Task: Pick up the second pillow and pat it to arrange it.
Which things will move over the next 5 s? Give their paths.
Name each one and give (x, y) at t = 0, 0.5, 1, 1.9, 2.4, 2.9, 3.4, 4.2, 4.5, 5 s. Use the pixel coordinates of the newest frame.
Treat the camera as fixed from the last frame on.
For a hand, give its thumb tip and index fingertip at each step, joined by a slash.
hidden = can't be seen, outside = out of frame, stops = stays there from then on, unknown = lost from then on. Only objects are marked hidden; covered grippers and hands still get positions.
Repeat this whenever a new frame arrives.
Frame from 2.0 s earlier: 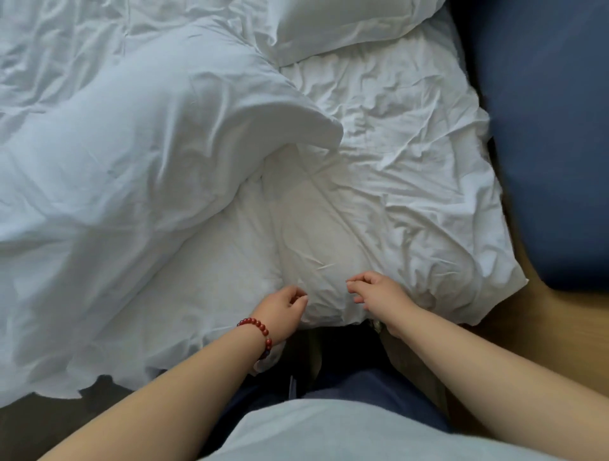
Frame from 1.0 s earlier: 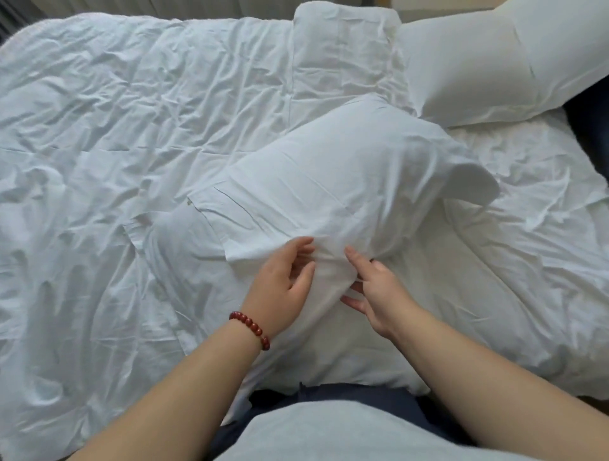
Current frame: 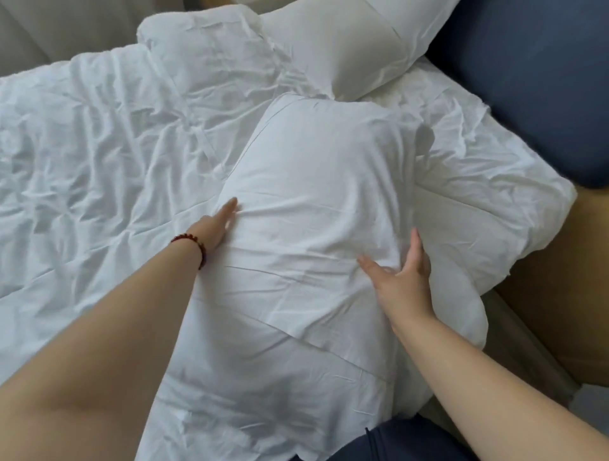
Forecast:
white pillow with flanged pillowcase: (304, 261) (323, 259) (474, 282) (497, 287) (522, 272) (568, 141) (572, 76) (501, 126) (494, 108) (482, 115)
left hand: (237, 198)/(223, 218) (305, 178)/(310, 192) (583, 240)/(583, 231) (486, 229)/(456, 242) (541, 180)/(507, 190) outside outside (460, 85)/(443, 86) (437, 93)/(418, 123) (433, 78)/(415, 106)
right hand: (356, 258)/(409, 231) (365, 206)/(391, 182) (566, 190)/(554, 201) outside/(593, 249) outside outside outside (563, 114)/(608, 108) (501, 111)/(520, 92) (492, 114)/(510, 103)

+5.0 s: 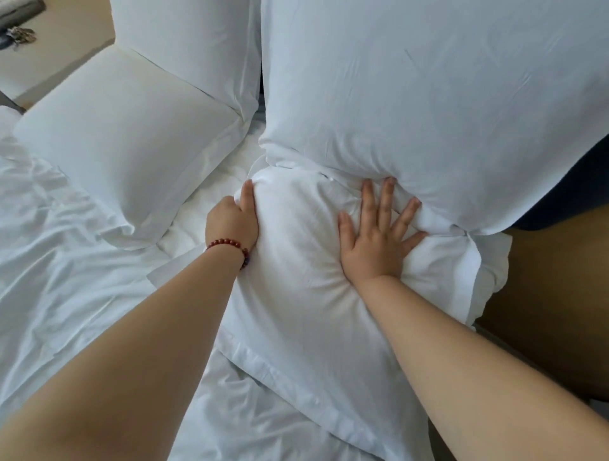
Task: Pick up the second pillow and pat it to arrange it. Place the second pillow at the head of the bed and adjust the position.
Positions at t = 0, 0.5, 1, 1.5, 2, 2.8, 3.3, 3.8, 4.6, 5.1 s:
white pillow with flanged pillowcase: (352, 181) (390, 189) (391, 196) (395, 211) (406, 211) (378, 206) (376, 207) (378, 202) (372, 203) (390, 224)
left hand: (243, 180)/(242, 215) (340, 165)/(312, 148) (325, 167)/(297, 153) (329, 139)/(314, 136) (369, 118)/(327, 109) (308, 226)/(274, 208) (231, 280)/(194, 305) (223, 272)/(242, 285) (282, 364)/(278, 360) (285, 413)/(293, 418)
right hand: (343, 215)/(368, 183) (434, 139)/(464, 100) (441, 61)/(507, 12) (480, 123)/(547, 100) (450, 129)/(515, 55) (397, 281)/(407, 241) (383, 336)/(440, 328) (391, 333)/(400, 348) (403, 381)/(405, 390) (419, 417)/(414, 414)

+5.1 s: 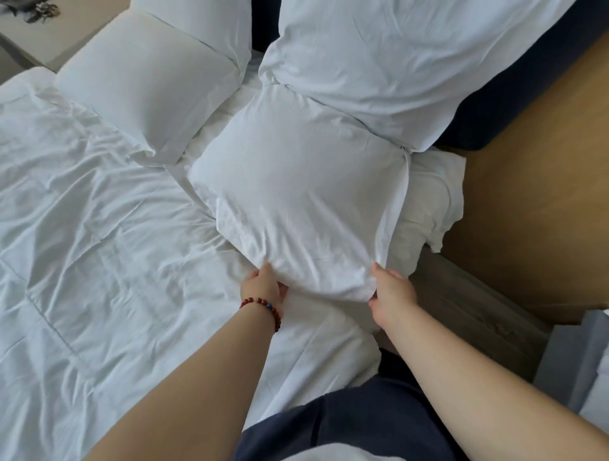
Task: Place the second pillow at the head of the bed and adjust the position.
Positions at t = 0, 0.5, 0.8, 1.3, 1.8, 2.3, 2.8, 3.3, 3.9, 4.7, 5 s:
white pillow with flanged pillowcase: (343, 116) (352, 113) (358, 113) (347, 123) (355, 112) (355, 120) (364, 115) (400, 79) (386, 84) (359, 76) (354, 75)
left hand: (272, 262)/(277, 264) (294, 285)/(298, 289) (322, 278)/(328, 277) (379, 173)/(373, 165) (367, 160)/(350, 134) (361, 178)/(344, 147) (368, 159)/(346, 137) outside outside outside outside
right hand: (370, 266)/(368, 269) (383, 241)/(380, 241) (394, 185)/(393, 190) (399, 153)/(398, 159) (407, 139)/(407, 149) (422, 140)/(430, 148) (459, 133)/(454, 140) outside (440, 2)/outside outside outside

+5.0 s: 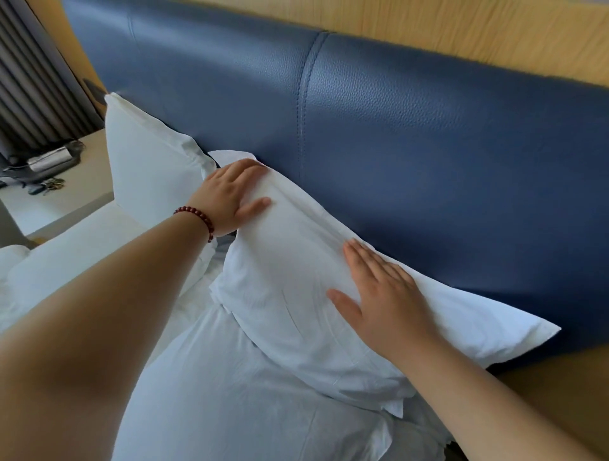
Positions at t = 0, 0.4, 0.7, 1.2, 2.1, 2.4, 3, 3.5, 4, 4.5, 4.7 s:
white pillow with flanged pillowcase: (285, 366) (288, 370) (284, 370) (283, 372) (305, 384) (304, 383) (307, 388) (286, 378) (297, 366) (279, 333) (280, 330)
left hand: (268, 196)/(263, 170) (270, 193)/(265, 166) (279, 207)/(270, 190) (238, 161)/(239, 162) (330, 248)/(329, 244) (327, 248)/(328, 239) (322, 282)/(317, 246) (208, 363)/(191, 329) (140, 376)/(130, 371) (139, 368)/(134, 382) (126, 373)/(127, 387)
right hand: (335, 287)/(352, 247) (334, 292)/(349, 254) (326, 300)/(337, 263) (333, 311)/(343, 273) (391, 321)/(410, 296) (497, 360)/(510, 321) (457, 349)/(485, 311) (279, 377)/(287, 334) (200, 325)/(200, 283) (177, 319)/(191, 314) (177, 325)/(192, 321)

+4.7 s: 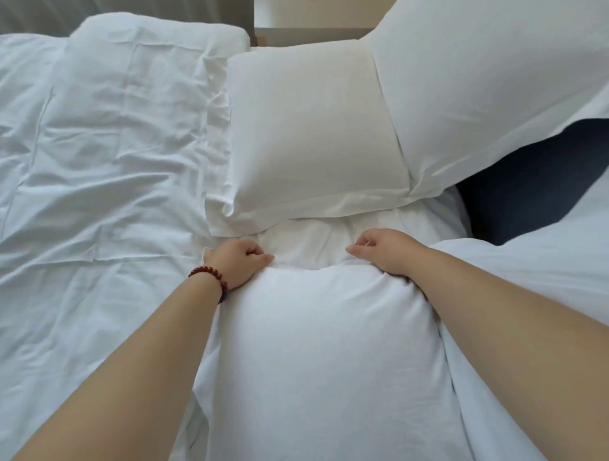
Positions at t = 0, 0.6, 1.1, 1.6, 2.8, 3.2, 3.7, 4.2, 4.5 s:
white pillow with flanged pillowcase: (445, 356) (453, 375) (453, 386) (448, 380) (480, 421) (462, 437) stops
left hand: (272, 251)/(264, 263) (265, 216)/(269, 222) (385, 244)/(367, 253) (370, 239)/(362, 251) (359, 440)/(359, 406) outside outside outside outside
right hand: (346, 247)/(357, 253) (364, 220)/(377, 238) (460, 229)/(495, 247) (471, 214)/(499, 218) (398, 453)/(414, 412) outside outside outside unknown

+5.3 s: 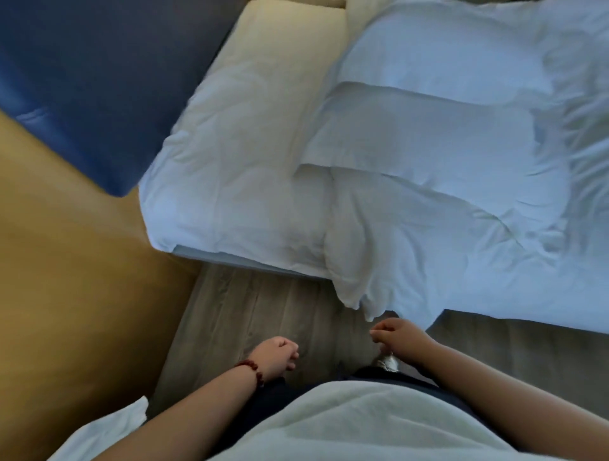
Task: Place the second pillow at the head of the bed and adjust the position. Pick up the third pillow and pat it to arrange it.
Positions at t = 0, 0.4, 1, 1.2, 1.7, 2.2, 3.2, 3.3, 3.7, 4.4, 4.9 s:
white pillow with tag: (442, 52) (442, 52) (442, 52) (442, 52) (442, 52) (426, 70) (424, 82) (423, 84) (428, 79) (401, 99) (377, 84)
left hand: (292, 346)/(297, 353) (387, 304)/(390, 311) (441, 136)/(450, 136) (434, 72)/(445, 68) outside outside/(396, 11) outside/(381, 20) outside/(381, 18) outside/(364, 19) outside/(301, 34) outside/(264, 22)
right hand: (371, 335)/(371, 340) (458, 290)/(454, 296) (485, 139)/(479, 142) (480, 77)/(476, 76) (488, 5)/(491, 5) (481, 7)/(494, 20) (481, 23)/(492, 53) (484, 21)/(495, 51) outside/(512, 9) outside outside

